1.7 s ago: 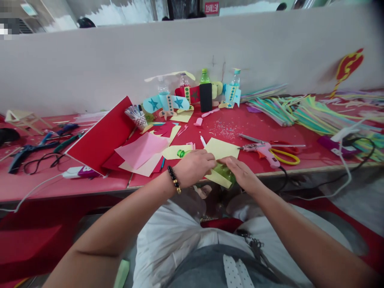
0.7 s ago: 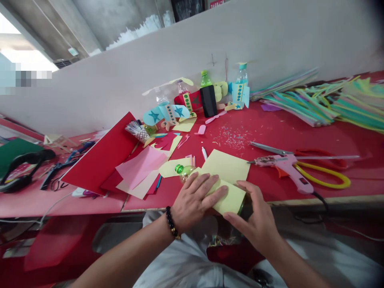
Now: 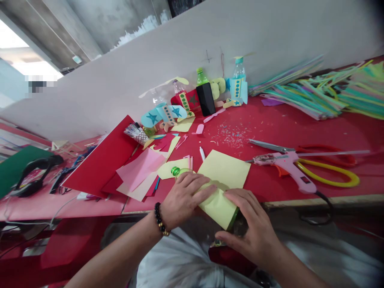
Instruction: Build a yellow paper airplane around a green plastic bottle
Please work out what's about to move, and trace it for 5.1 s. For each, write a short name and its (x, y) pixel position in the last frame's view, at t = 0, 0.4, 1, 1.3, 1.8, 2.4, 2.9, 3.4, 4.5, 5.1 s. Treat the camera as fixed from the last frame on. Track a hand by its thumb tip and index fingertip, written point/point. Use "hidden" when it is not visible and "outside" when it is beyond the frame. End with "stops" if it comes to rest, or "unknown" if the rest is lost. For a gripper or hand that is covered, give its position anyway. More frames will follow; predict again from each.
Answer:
green plastic bottle: (207, 196) (208, 201) (211, 197) (207, 200) (205, 199) (216, 173) (215, 169) stops
large yellow paper sheet: (221, 186) (223, 194) (225, 194) (218, 202) (218, 201) (220, 183) (190, 195) stops
white marker pen: (202, 154) (202, 154) (202, 154) (202, 154) (202, 148) (272, 160) (273, 152) hidden (239, 194) (120, 123)
left hand: (209, 202)/(217, 187) (212, 211)/(217, 195) (210, 222)/(221, 196) (206, 224)/(216, 198) (206, 216)/(219, 195) (224, 191)/(231, 157) (252, 163)/(236, 167) (229, 164)/(233, 164) (225, 188)/(219, 196) (109, 117)/(107, 117)
right hand: (219, 232)/(225, 197) (237, 214)/(237, 185) (246, 200)/(236, 191) (224, 180)/(214, 176) (203, 149)/(206, 145) (264, 159)/(264, 161) (261, 151)/(261, 152) unknown

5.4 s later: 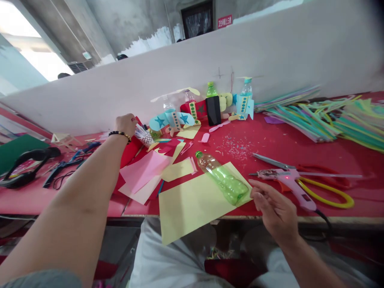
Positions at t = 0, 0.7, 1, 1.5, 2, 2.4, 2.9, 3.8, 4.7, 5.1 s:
green plastic bottle: (224, 178) (224, 178) (224, 178) (230, 186) (238, 193) (236, 197) (238, 193) (227, 191) (226, 191) (226, 195)
large yellow paper sheet: (198, 202) (198, 202) (198, 202) (210, 203) (202, 202) (199, 209) (205, 207) stops
right hand: (255, 196)/(251, 182) (233, 203)/(241, 177) (229, 206)/(233, 184) (228, 215)/(235, 191) (229, 217)/(242, 192) (225, 221)/(238, 194) (229, 218)/(243, 193) (231, 215)/(243, 192) (233, 215)/(244, 194) (234, 219)/(245, 199)

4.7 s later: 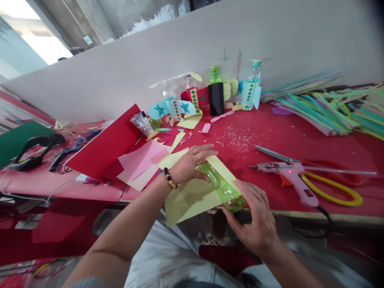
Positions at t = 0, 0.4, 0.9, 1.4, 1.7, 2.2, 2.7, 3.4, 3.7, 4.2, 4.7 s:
green plastic bottle: (221, 182) (221, 186) (220, 182) (221, 181) (221, 182) (220, 182) (227, 184) (223, 187) (221, 188) (231, 185) (231, 188)
large yellow paper sheet: (197, 194) (198, 194) (199, 192) (198, 193) (200, 196) (202, 208) (211, 207) (212, 209) (215, 214) (231, 220) (219, 215)
left hand: (212, 182)/(219, 154) (211, 183)/(221, 155) (196, 194)/(201, 154) (174, 210)/(183, 208) (177, 208)/(183, 207) (181, 197)/(180, 196) (200, 180)/(219, 168) (184, 192)/(211, 173) (186, 199)/(211, 174) (209, 195)/(216, 173) (209, 187)/(210, 185)
right hand: (228, 207)/(240, 186) (228, 210)/(240, 191) (229, 211)/(234, 194) (231, 208)/(235, 193) (233, 207)/(236, 193) (239, 207)/(239, 192) (246, 203)/(242, 190) (247, 212)/(232, 206) (241, 207)/(234, 208) (250, 202)/(245, 204) (253, 207)/(246, 208)

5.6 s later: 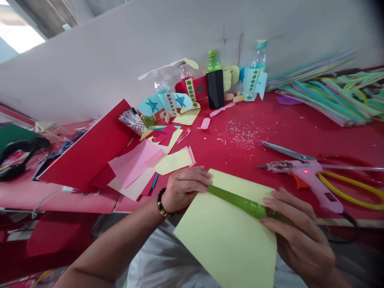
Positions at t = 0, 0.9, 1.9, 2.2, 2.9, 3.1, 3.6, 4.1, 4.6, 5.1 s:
green plastic bottle: (234, 200) (232, 200) (233, 185) (233, 186) hidden hidden hidden hidden hidden hidden
large yellow paper sheet: (231, 230) (244, 199) (245, 186) (244, 184) (240, 183) (240, 184) (234, 192) (234, 201) (233, 199) (222, 180)
left hand: (208, 191)/(210, 194) (212, 194)/(210, 190) (213, 183)/(205, 184) (209, 179)/(203, 171) (216, 186)/(222, 163) (213, 190)/(222, 169) (206, 196)/(209, 180) (206, 209)/(209, 201) (204, 204)/(210, 190) (200, 200)/(216, 184)
right hand: (267, 222)/(261, 224) (273, 215)/(271, 213) (267, 198)/(276, 193) (267, 196)/(277, 188) (264, 194)/(267, 172) (263, 199)/(262, 185) (259, 202)/(257, 187) (268, 214)/(261, 200) (262, 207)/(253, 185) (255, 186)/(229, 172)

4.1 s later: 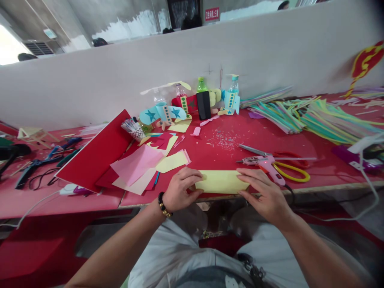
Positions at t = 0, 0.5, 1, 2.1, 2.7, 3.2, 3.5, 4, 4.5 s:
green plastic bottle: hidden hidden hidden (203, 181) (208, 177) stops
large yellow paper sheet: (221, 182) (220, 181) (212, 171) (212, 171) (217, 167) stops
pink hot glue gun: (266, 164) (266, 164) (266, 164) (266, 164) (265, 163) (268, 161) (278, 162) (262, 163) (247, 157)
left hand: (203, 190)/(205, 182) (201, 187)/(205, 176) (197, 187)/(208, 173) (212, 183)/(221, 163) (216, 176)/(222, 159) (221, 177)/(222, 160) (221, 177)/(223, 160) stops
right hand: (242, 188)/(237, 178) (239, 185)/(232, 170) (235, 173)/(217, 164) (225, 166)/(215, 162) (265, 169)/(273, 161) (273, 169)/(274, 163) (274, 173)/(274, 165) (260, 171)/(257, 165) (246, 164)/(244, 158)

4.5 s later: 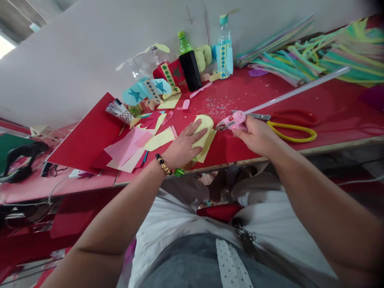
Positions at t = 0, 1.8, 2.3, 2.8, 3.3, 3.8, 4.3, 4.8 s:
pink hot glue gun: (235, 122) hidden (229, 135) (228, 138) (225, 143) (223, 149) (222, 147) (229, 135)

